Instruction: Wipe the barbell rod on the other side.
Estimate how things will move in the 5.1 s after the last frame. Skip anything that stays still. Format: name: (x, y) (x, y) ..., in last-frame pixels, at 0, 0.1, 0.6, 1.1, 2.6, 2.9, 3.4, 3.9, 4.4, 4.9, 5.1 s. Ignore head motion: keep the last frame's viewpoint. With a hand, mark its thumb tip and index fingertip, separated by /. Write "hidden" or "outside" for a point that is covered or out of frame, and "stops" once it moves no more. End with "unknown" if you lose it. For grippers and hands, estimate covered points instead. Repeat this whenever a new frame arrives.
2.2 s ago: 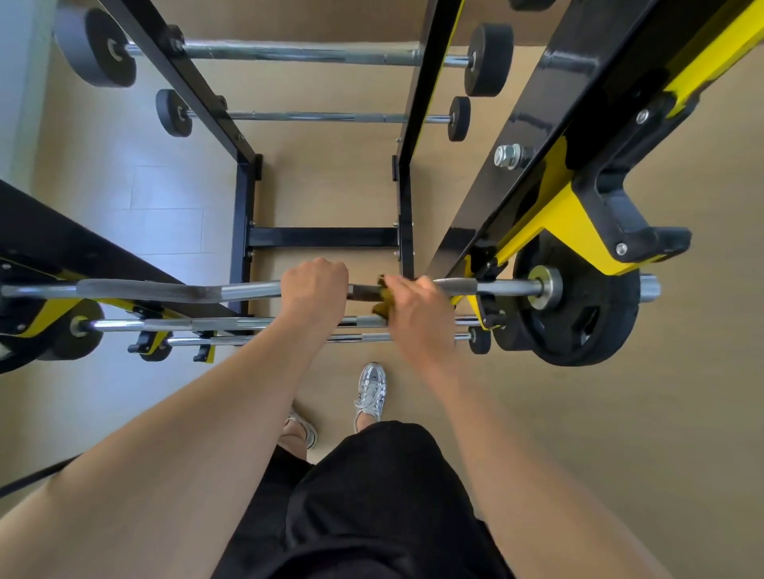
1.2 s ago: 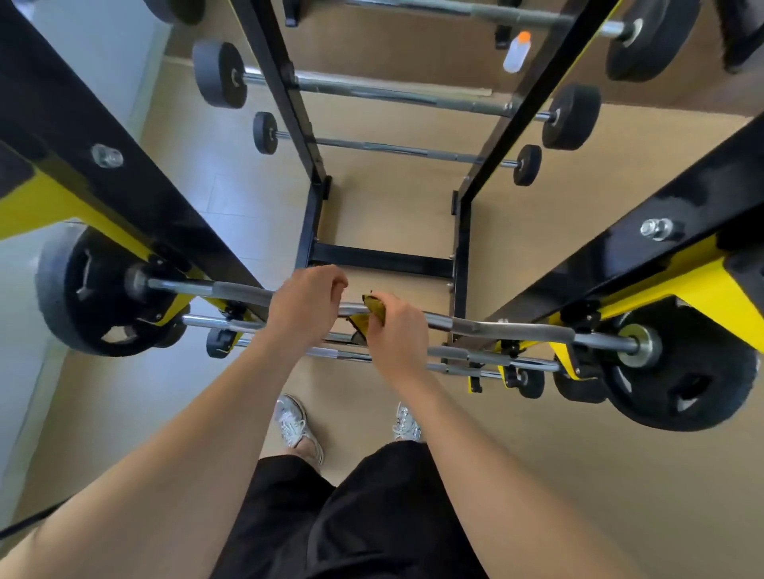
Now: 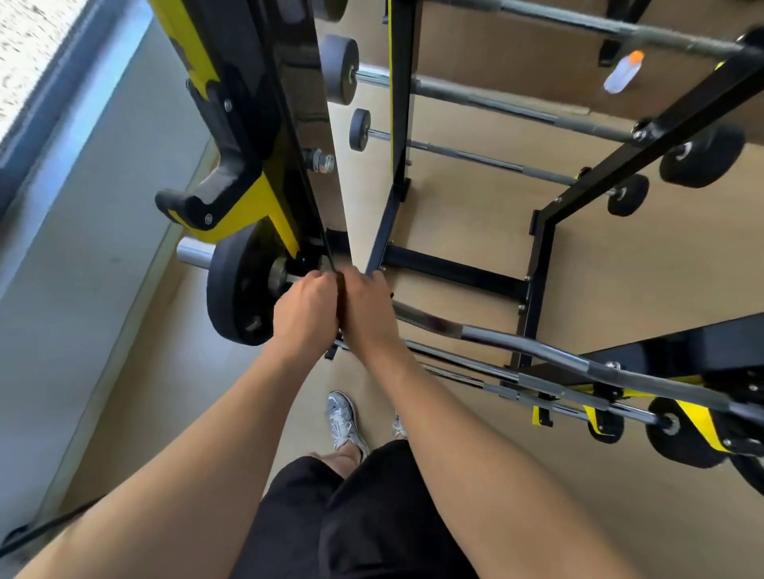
dark olive and yellow cleaning cloth: (343, 296) (340, 295) (365, 304) (419, 314) (430, 320) (400, 290) (393, 298) (391, 311) (346, 299) (365, 313) (364, 315)
left hand: (321, 319)/(329, 298) (317, 316)/(325, 298) (322, 303)/(340, 274) (328, 304)/(340, 293) (337, 299)/(343, 287) (342, 303)/(346, 289) (380, 275)/(380, 288) (344, 289)/(344, 275) (315, 301)/(336, 279) (305, 306)/(327, 288) (311, 299)/(325, 290)
right hand: (328, 309)/(336, 286) (337, 303)/(342, 289) (377, 304)/(378, 286) (425, 301)/(427, 314) (432, 288)/(438, 306) (410, 274)/(411, 271) (396, 280)/(391, 275) (447, 278)/(448, 270) (350, 303)/(360, 287) (390, 315)/(379, 285) (356, 295)/(374, 302)

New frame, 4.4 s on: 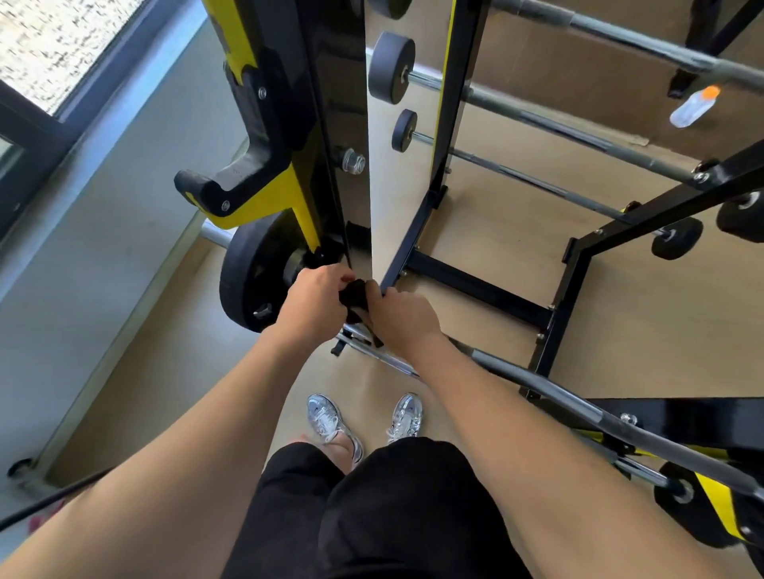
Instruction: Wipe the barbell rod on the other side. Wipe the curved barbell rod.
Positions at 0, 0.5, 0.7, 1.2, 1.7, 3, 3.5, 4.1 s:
dark olive and yellow cleaning cloth: (358, 302) (375, 318) (374, 320) (415, 341) (461, 362) (334, 402) (355, 385) (314, 318)
left hand: (326, 299)/(351, 280) (316, 302)/(340, 288) (323, 297)/(338, 289) (340, 298)/(347, 290) (352, 300)/(357, 288) (334, 387)/(326, 380) (337, 367)/(332, 364) (288, 302)/(275, 307)
right hand: (361, 306)/(374, 292) (400, 326)/(394, 293) (369, 300)/(386, 309) (428, 340)/(437, 332) (477, 371)/(477, 348) (343, 423)/(354, 432) (372, 375)/(357, 368) (319, 322)/(319, 306)

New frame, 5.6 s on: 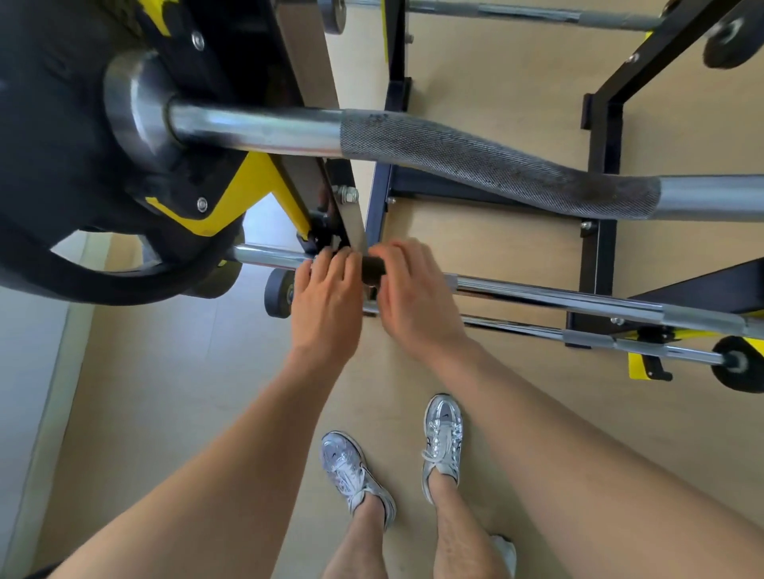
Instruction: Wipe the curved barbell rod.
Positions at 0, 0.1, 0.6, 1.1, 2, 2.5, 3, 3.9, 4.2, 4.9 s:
dark olive and yellow cleaning cloth: (375, 269) (399, 270) (364, 283) (399, 286) (532, 300) (613, 299) (587, 299) (746, 325) (740, 322) (655, 316)
left hand: (352, 292)/(354, 261) (325, 292)/(330, 266) (315, 301)/(329, 278) (323, 299)/(340, 271) (484, 255)/(498, 238) (523, 253)/(535, 253) (511, 251)/(513, 264) (664, 286)/(656, 291) (686, 285)/(676, 285) (596, 298)/(606, 289)
right hand: (387, 285)/(378, 255) (349, 299)/(343, 260) (352, 276)/(363, 258) (419, 288)/(416, 270) (483, 292)/(475, 294) (613, 294)/(620, 320) (613, 311)/(600, 293) (759, 331)/(747, 319) (687, 332)/(669, 307) (601, 308)/(587, 286)

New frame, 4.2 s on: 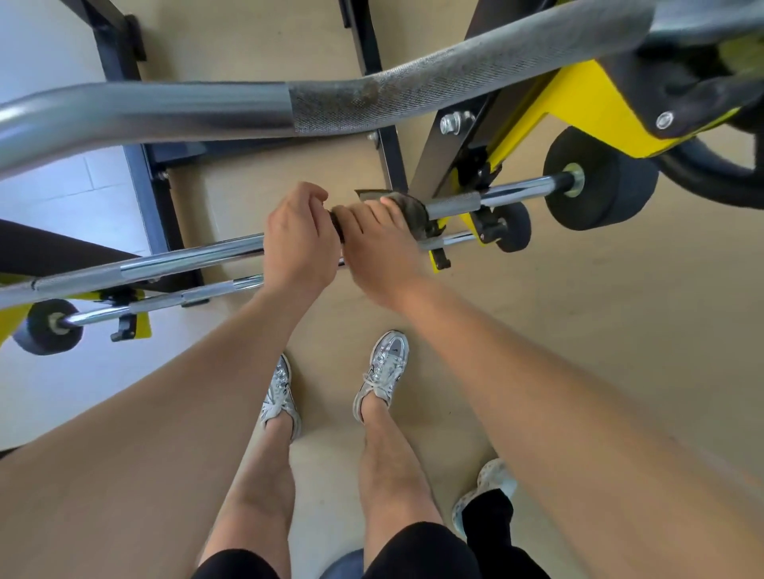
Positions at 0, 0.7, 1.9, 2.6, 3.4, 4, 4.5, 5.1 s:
dark olive and yellow cleaning cloth: (396, 212) (335, 231) (414, 217) (343, 218) (390, 218) (350, 240) (368, 240) (345, 218)
left hand: (308, 201)/(324, 198) (248, 240)/(259, 226) (381, 248)/(388, 220) (294, 267)/(298, 234) (311, 283)/(311, 227) (306, 283)/(302, 228) (313, 281)/(306, 225) (317, 286)/(306, 224)
right hand: (352, 240)/(341, 219) (278, 243)/(267, 224) (430, 237)/(415, 207) (332, 247)/(318, 216) (409, 237)/(399, 202) (315, 201)/(345, 216) (335, 191)/(357, 211) (340, 190)/(360, 214)

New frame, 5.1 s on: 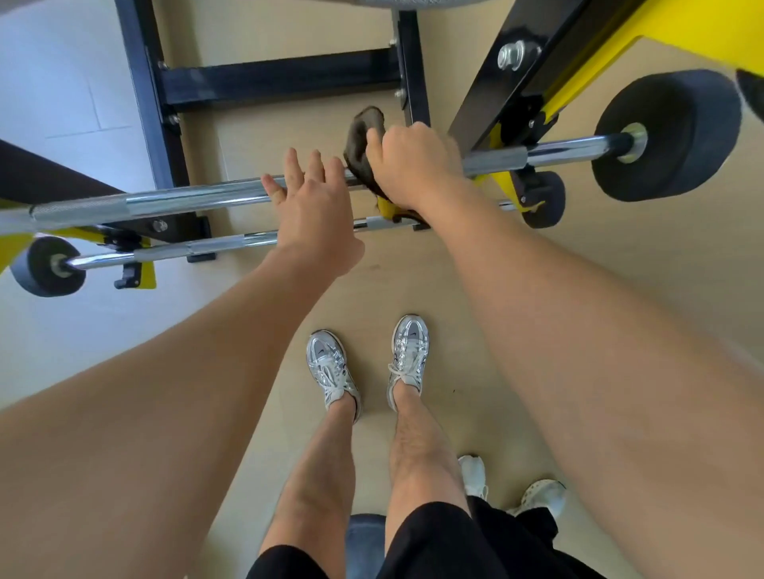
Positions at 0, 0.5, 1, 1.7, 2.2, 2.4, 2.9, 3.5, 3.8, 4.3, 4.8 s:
dark olive and yellow cleaning cloth: (375, 165) (385, 162) (370, 158) (469, 144) (471, 163) (415, 174) (457, 172) (427, 167) (402, 195) (373, 177) (129, 209)
left hand: (338, 239)/(330, 169) (349, 248)/(330, 157) (345, 240)/(327, 151) (369, 198)/(389, 160) (375, 206)/(393, 169) (376, 213)/(395, 181) (365, 225)/(393, 158) (363, 217)/(385, 151) (345, 224)/(367, 165) (288, 229)/(307, 179) outside/(10, 224)
right hand: (373, 130)/(391, 162) (376, 130)/(392, 148) (367, 167)/(375, 170) (463, 182)/(513, 146) (463, 165)/(460, 170) (419, 169)/(406, 181) (485, 161)/(460, 168) (421, 180)/(415, 171) (419, 184)/(408, 183) (373, 207)/(368, 157) (112, 226)/(109, 184)

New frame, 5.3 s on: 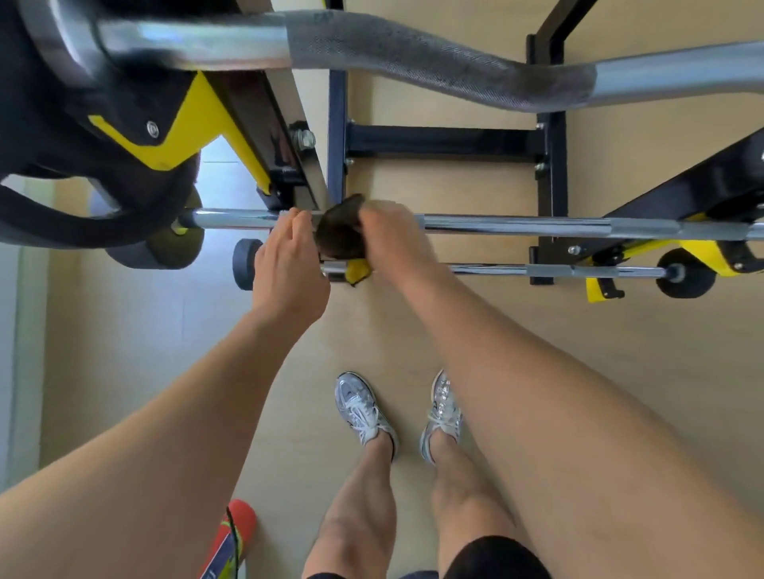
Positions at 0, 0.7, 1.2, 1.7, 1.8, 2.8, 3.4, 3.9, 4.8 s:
dark olive and yellow cleaning cloth: (346, 235) (410, 218) (336, 255) (313, 226) (312, 234) (295, 220) (413, 222) (444, 224) (432, 234)
left hand: (304, 271)/(308, 228) (322, 262)/(334, 232) (305, 265)/(312, 215) (289, 266)/(275, 212) (286, 268)/(273, 213) (259, 276)/(257, 242) (333, 269)/(349, 241) (357, 229)/(369, 212) (363, 194)/(361, 210)
right hand: (367, 234)/(364, 218) (427, 236)/(416, 209) (317, 222)/(314, 201) (318, 232)/(321, 213) (310, 229)/(307, 204) (295, 223)/(316, 214) (441, 241)/(428, 217) (417, 224)/(415, 216) (385, 224)/(404, 219)

